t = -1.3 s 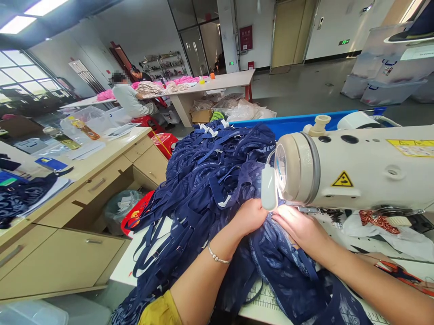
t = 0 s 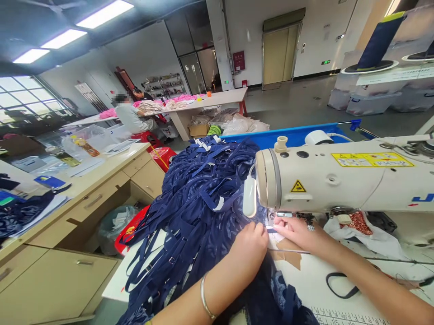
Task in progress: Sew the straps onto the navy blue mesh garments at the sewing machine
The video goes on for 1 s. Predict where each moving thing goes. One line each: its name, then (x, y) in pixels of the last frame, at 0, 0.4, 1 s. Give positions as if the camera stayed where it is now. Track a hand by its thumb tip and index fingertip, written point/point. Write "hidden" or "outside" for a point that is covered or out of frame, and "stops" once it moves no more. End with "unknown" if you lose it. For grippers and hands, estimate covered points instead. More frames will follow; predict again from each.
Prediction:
navy blue mesh bra: (270, 284) (270, 274) (265, 267)
left hand: (264, 241)/(265, 238) (258, 231)/(271, 224) (259, 223)/(273, 220)

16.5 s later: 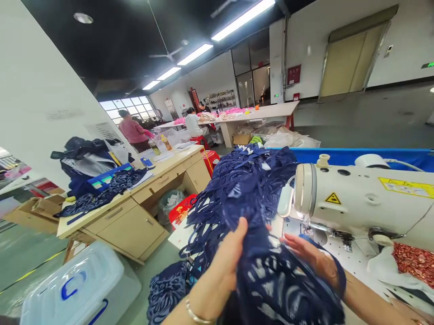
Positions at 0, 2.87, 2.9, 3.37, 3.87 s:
navy blue mesh bra: (275, 271) (305, 275) (305, 277) (307, 278) (309, 276)
left hand: (246, 214)/(262, 224) (290, 232)/(303, 233) (291, 232)/(303, 233) (291, 231)/(303, 233) (299, 231)/(301, 235)

